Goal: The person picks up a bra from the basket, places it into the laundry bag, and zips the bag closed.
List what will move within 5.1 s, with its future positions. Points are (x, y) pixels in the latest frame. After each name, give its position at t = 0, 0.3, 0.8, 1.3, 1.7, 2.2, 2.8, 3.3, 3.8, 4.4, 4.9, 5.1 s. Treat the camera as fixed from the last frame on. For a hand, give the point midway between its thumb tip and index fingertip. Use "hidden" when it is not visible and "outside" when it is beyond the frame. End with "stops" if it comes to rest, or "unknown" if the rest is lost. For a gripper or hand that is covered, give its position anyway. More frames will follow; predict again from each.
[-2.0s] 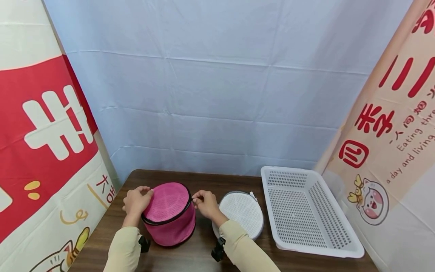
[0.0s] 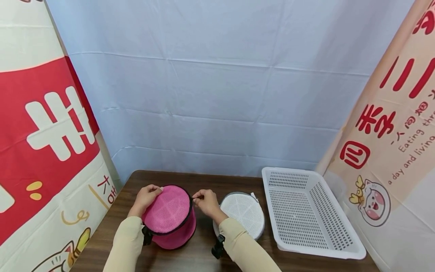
left hand: (167, 190) (165, 191) (165, 191) (164, 192) (163, 194) (162, 194) (157, 193) (154, 193) (154, 193) (154, 194) (152, 188) (156, 184)

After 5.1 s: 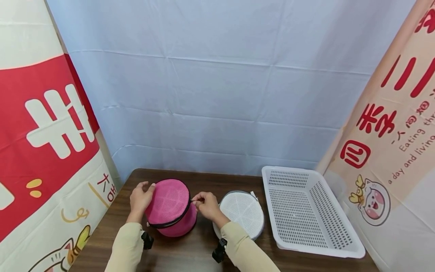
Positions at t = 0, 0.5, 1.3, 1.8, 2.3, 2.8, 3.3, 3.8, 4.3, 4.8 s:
left hand: (156, 183) (165, 180) (167, 184) (167, 185) (167, 187) (166, 187) (164, 188) (159, 191) (155, 192) (153, 193)

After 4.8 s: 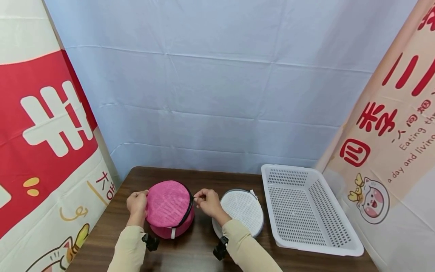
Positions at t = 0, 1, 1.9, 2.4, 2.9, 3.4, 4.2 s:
left hand: (152, 192) (152, 189) (162, 187) (162, 187) (160, 187) (158, 187) (156, 188)

